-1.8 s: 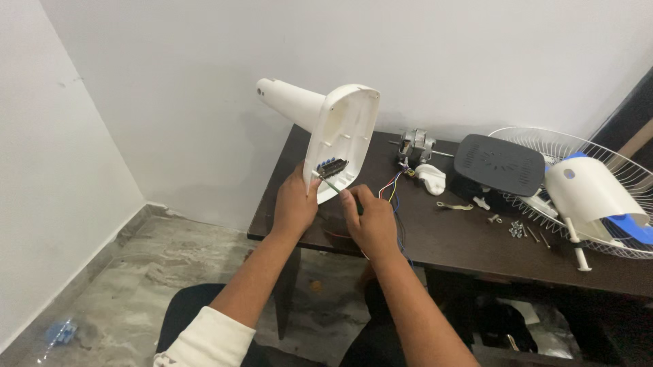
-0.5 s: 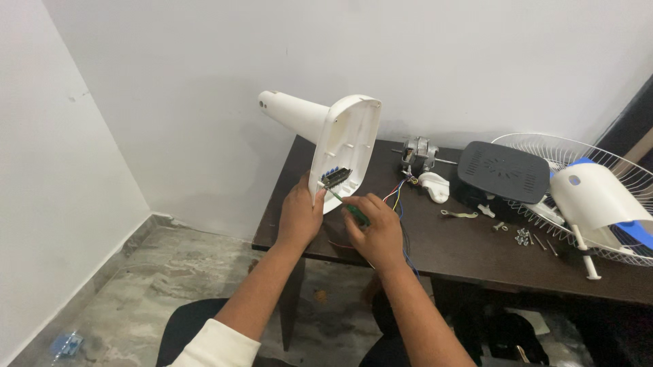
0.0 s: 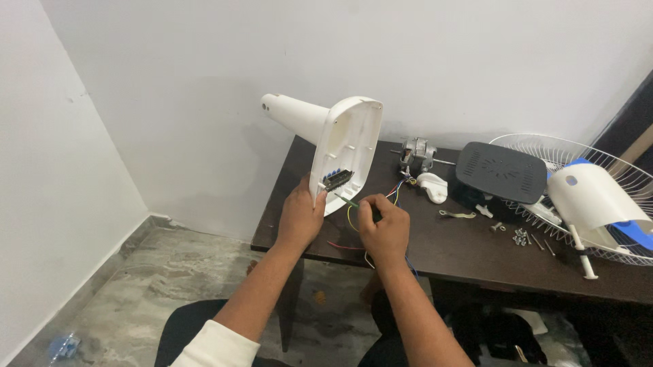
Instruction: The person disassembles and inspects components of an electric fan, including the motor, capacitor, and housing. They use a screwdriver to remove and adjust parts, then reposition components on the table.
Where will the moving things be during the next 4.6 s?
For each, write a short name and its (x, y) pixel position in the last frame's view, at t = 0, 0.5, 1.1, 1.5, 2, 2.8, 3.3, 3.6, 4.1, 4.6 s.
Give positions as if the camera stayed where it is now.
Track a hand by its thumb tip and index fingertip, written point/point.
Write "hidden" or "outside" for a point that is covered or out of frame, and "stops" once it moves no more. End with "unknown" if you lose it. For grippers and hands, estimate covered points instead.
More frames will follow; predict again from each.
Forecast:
white plastic fan base housing: (342, 149) (344, 151) (354, 153) (360, 154) (356, 152) (361, 152) (361, 149) (359, 152) stops
green-handled screwdriver: (353, 204) (348, 212) (360, 217) stops
switch assembly with blue buttons: (338, 179) (338, 182) (346, 184) (352, 185) stops
left hand: (324, 192)/(316, 173) (324, 194)/(318, 177) (330, 198)/(325, 173) (334, 205)/(329, 174) (337, 212)/(332, 180) stops
right hand: (364, 202)/(363, 203) (348, 216)/(349, 210) (342, 206)/(347, 204) (339, 203)/(346, 202) (339, 204)/(345, 201) (342, 204)/(348, 201) stops

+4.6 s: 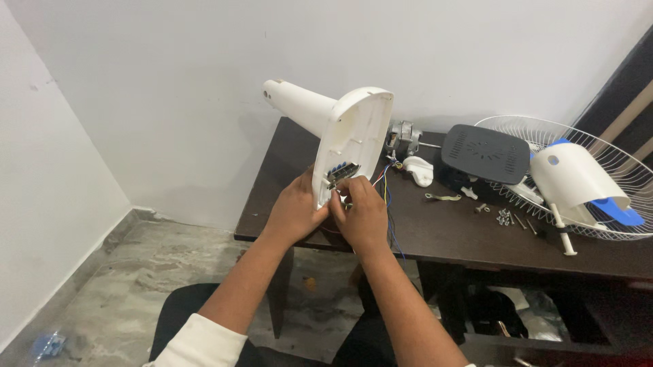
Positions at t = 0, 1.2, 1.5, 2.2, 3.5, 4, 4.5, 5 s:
white plastic fan base housing: (347, 139) (344, 140) (342, 139) (342, 141) (340, 137) (332, 137) (343, 138) (345, 141)
small metal screw: (334, 188) (340, 187) (340, 179) (525, 219) hidden hidden hidden hidden
left hand: (330, 201)/(320, 166) (331, 202)/(321, 173) (332, 201)/(318, 174) (333, 200)/(318, 175) (332, 195)/(316, 171) (318, 190)/(308, 167) stops
right hand: (333, 193)/(342, 189) (338, 191)/(343, 184) (341, 186)/(341, 178) (525, 222)/(531, 217) (511, 232)/(510, 226) (470, 183)/(470, 178) (337, 186)/(339, 165) (342, 187)/(340, 167)

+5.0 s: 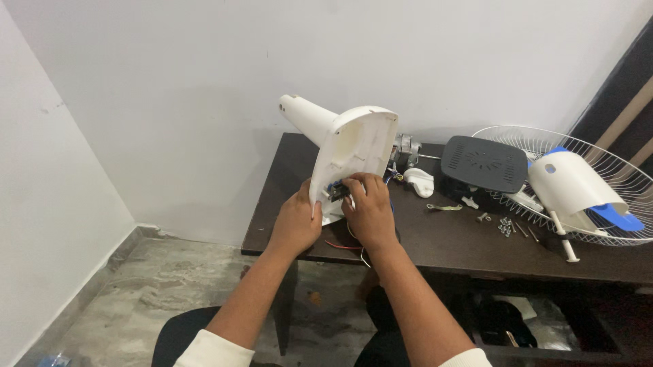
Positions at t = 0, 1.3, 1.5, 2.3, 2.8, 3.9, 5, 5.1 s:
white plastic fan base housing: (350, 156) (337, 160) (341, 157) (340, 150) stops
switch assembly with blue buttons: (340, 190) (385, 189) (383, 188) (345, 206) (342, 200) stops
left hand: (319, 204)/(313, 178) (316, 198)/(300, 173) (319, 192)/(281, 166) (333, 214)/(339, 177) (336, 207)/(328, 179) (336, 211)/(335, 183) stops
right hand: (346, 201)/(345, 181) (391, 180)/(383, 181) (375, 184)/(375, 184) (345, 218)/(344, 187) (351, 209)/(352, 178) (342, 213)/(350, 189) (348, 212)/(362, 185) (351, 211)/(363, 186)

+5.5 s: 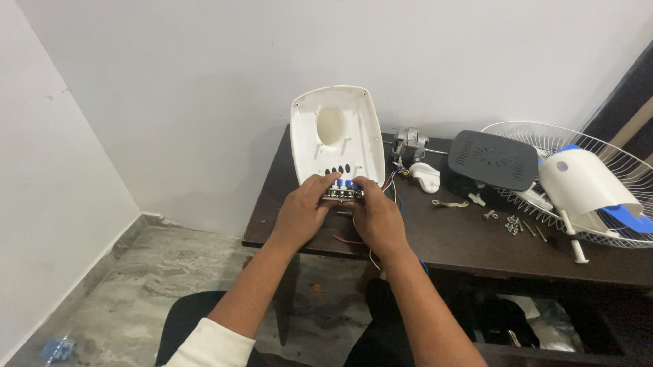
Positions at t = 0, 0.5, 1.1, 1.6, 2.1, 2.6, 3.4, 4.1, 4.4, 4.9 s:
left hand: (334, 201)/(339, 172) (335, 207)/(337, 183) (331, 208)/(339, 182) (332, 207)/(336, 183) (329, 204)/(337, 182) (332, 205)/(338, 185) (332, 205)/(339, 186) (330, 205)/(333, 184) (328, 207)/(335, 184) (326, 203)/(336, 179)
right hand: (349, 202)/(357, 179) (345, 210)/(350, 181) (350, 212)/(349, 186) (351, 207)/(354, 178) (351, 209)/(354, 186) (349, 211)/(347, 183) (350, 212)/(348, 185) (355, 213)/(344, 185) (355, 212)/(343, 188) (360, 207)/(347, 184)

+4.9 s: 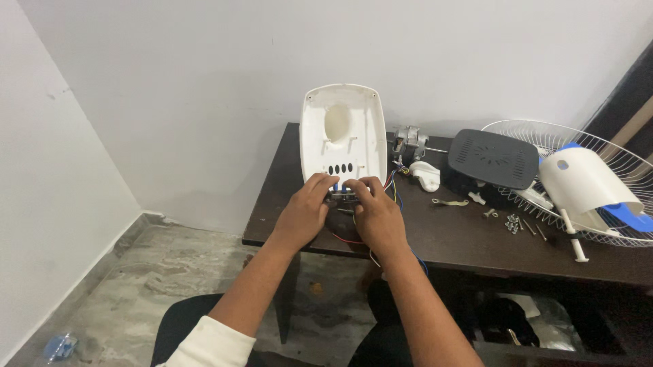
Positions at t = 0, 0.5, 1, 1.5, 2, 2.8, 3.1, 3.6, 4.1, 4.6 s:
left hand: (327, 204)/(336, 180) (333, 208)/(337, 184) (332, 206)/(337, 177) (327, 195)/(336, 181) (321, 198)/(343, 178) (318, 198)/(336, 176) (316, 199)/(336, 176) (313, 191)/(328, 174) stops
right hand: (361, 208)/(348, 185) (362, 207)/(345, 184) (362, 208)/(350, 180) (347, 206)/(349, 180) (360, 211)/(352, 184) (346, 211)/(354, 185) (347, 209)/(355, 184) (346, 212)/(348, 182) (351, 204)/(357, 179) (354, 205)/(355, 180)

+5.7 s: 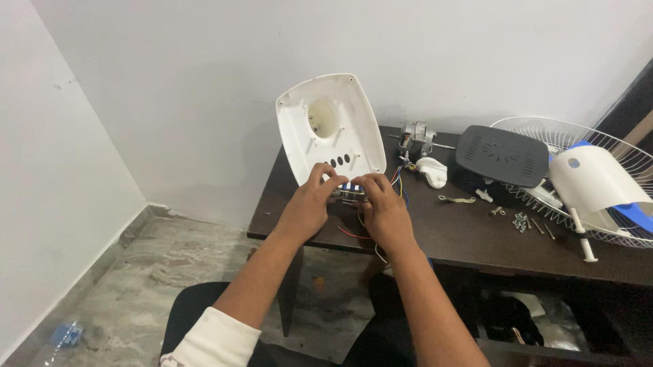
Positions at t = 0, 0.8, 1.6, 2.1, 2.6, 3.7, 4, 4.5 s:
left hand: (326, 197)/(344, 180) (333, 202)/(344, 178) (335, 202)/(345, 184) (330, 199)/(342, 180) (332, 201)/(342, 176) (337, 198)/(338, 175) (337, 199)/(337, 176) (338, 191)/(333, 173)
right hand: (362, 204)/(355, 182) (347, 208)/(352, 180) (357, 212)/(354, 187) (355, 210)/(351, 181) (354, 207)/(354, 185) (358, 200)/(368, 187) (358, 201)/(368, 178) (358, 196)/(368, 173)

